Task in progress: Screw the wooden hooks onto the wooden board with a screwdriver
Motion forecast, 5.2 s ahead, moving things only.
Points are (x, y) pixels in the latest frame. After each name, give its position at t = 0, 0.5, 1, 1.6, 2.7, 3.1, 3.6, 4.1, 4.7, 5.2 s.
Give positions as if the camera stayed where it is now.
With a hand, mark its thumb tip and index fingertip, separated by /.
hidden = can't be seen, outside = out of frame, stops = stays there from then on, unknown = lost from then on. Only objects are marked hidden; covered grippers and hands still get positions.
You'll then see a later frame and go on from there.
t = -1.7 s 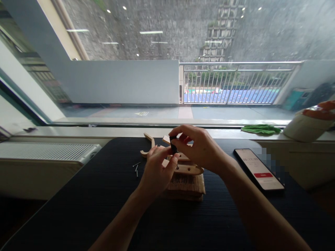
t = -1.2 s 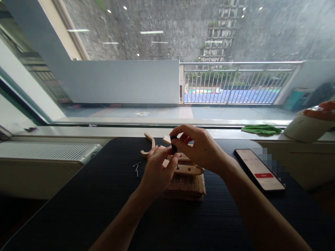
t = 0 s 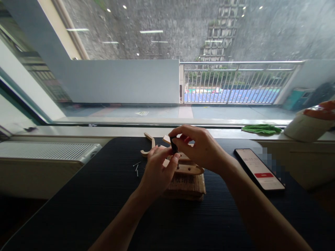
left hand: (177, 156)/(180, 155) (177, 156)/(179, 157) (177, 156)/(180, 157) (178, 157)/(181, 157) (167, 165)/(167, 154) (173, 161)/(177, 158) (170, 139)/(178, 137) (180, 154)/(182, 151) (180, 154)/(183, 155) (180, 153)/(182, 157)
right hand: (177, 141)/(169, 139) (176, 141)/(170, 138) (176, 142)/(171, 138) (175, 142)/(172, 138) (178, 143)/(172, 137) (181, 143)/(174, 138) (180, 144)/(171, 140) (183, 141)/(176, 136) stops

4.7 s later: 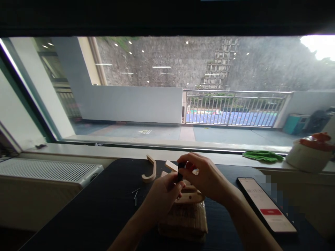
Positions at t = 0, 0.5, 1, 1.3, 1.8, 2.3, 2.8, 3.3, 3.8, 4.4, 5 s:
left hand: (183, 183)/(186, 184) (183, 182)/(185, 186) (182, 183)/(185, 186) (183, 183)/(187, 177) (185, 183)/(188, 176) (184, 182)/(186, 186) (184, 184)/(186, 187) (183, 184)/(186, 189) (182, 184)/(185, 189) (177, 192)/(179, 184) (180, 196)/(182, 200)
right hand: (184, 170)/(178, 165) (183, 171)/(180, 165) (189, 166)/(185, 166) (195, 184)/(196, 187) (195, 188)/(192, 189) (187, 167)/(176, 159) (186, 171)/(178, 167) (185, 171)/(180, 167) (184, 171)/(178, 167) (186, 173)/(176, 165) (184, 176)/(172, 167)

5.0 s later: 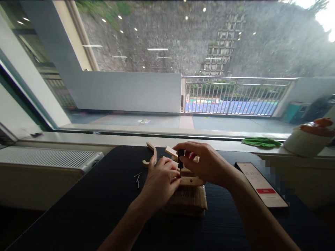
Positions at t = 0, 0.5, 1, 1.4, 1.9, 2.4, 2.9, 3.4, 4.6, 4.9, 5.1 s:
black-handled screwdriver: (181, 162) (179, 166) (180, 168) (178, 167) (178, 168) (180, 168) (177, 168) (177, 169) (181, 167) (179, 165) (178, 165)
left hand: (181, 178)/(183, 182) (172, 169)/(177, 169) (182, 181)/(182, 182) (181, 180)/(180, 184) (180, 179)/(181, 183) (180, 179)/(182, 182) (180, 178)/(181, 182) (180, 179)/(181, 183) (179, 177)/(180, 181) (180, 179)/(180, 183) (181, 179)/(180, 184)
right hand: (185, 159)/(173, 150) (183, 166)/(177, 162) (186, 167)/(178, 166) (183, 165)/(179, 167) (182, 165)/(184, 170) (185, 170)/(182, 165) (185, 169)/(180, 164) (183, 169)/(180, 169) (183, 174)/(180, 169) (186, 171)/(183, 174) (185, 170)/(182, 173)

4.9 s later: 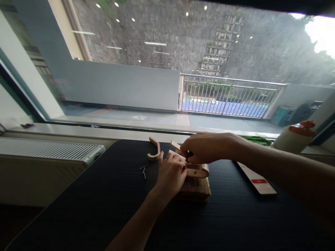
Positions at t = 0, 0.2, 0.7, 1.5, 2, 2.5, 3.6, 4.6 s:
black-handled screwdriver: (189, 155) (189, 155) (189, 159) hidden hidden (189, 162) (188, 153) (193, 154)
left hand: (187, 169)/(187, 173) (188, 169)/(187, 173) (190, 169)/(189, 173) (188, 168)/(190, 171) (188, 169)/(190, 172) (179, 164)/(186, 165) (187, 167)/(188, 170) (185, 172)/(188, 169)
right hand: (196, 160)/(192, 163) (195, 159)/(192, 162) (193, 160)/(193, 160) (189, 159)/(193, 159) (190, 158)/(193, 160) (192, 157)/(194, 158) (192, 158)/(189, 155) (191, 156)/(193, 158)

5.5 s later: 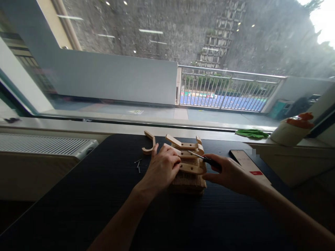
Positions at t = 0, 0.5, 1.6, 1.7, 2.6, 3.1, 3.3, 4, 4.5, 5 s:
black-handled screwdriver: (208, 160) (207, 157) (208, 161) (208, 161) (198, 155) (194, 155) (194, 156) (189, 155) (188, 152) (184, 153)
right hand: (205, 174)/(202, 159) (203, 161)/(199, 156) (205, 166)/(201, 159) (205, 166)/(201, 159) (203, 158)/(198, 160) (199, 157)/(192, 159) (200, 158)/(192, 161) (196, 155)/(196, 159) (192, 156)/(191, 159) (190, 155)/(187, 158)

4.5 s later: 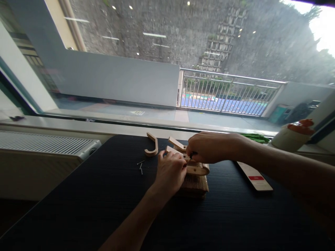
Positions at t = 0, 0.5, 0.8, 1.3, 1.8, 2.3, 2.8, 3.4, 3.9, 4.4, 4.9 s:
black-handled screwdriver: (192, 155) (188, 156) (188, 156) (191, 157) (195, 159) (198, 160) (202, 156) (196, 159) (191, 158) stops
right hand: (196, 159)/(195, 163) (195, 159)/(191, 162) (191, 161)/(194, 159) (190, 161)/(191, 161) (191, 162)/(192, 160) (198, 165)/(202, 165) (202, 162)/(200, 163) (199, 164)/(198, 167) (199, 163)/(194, 165) stops

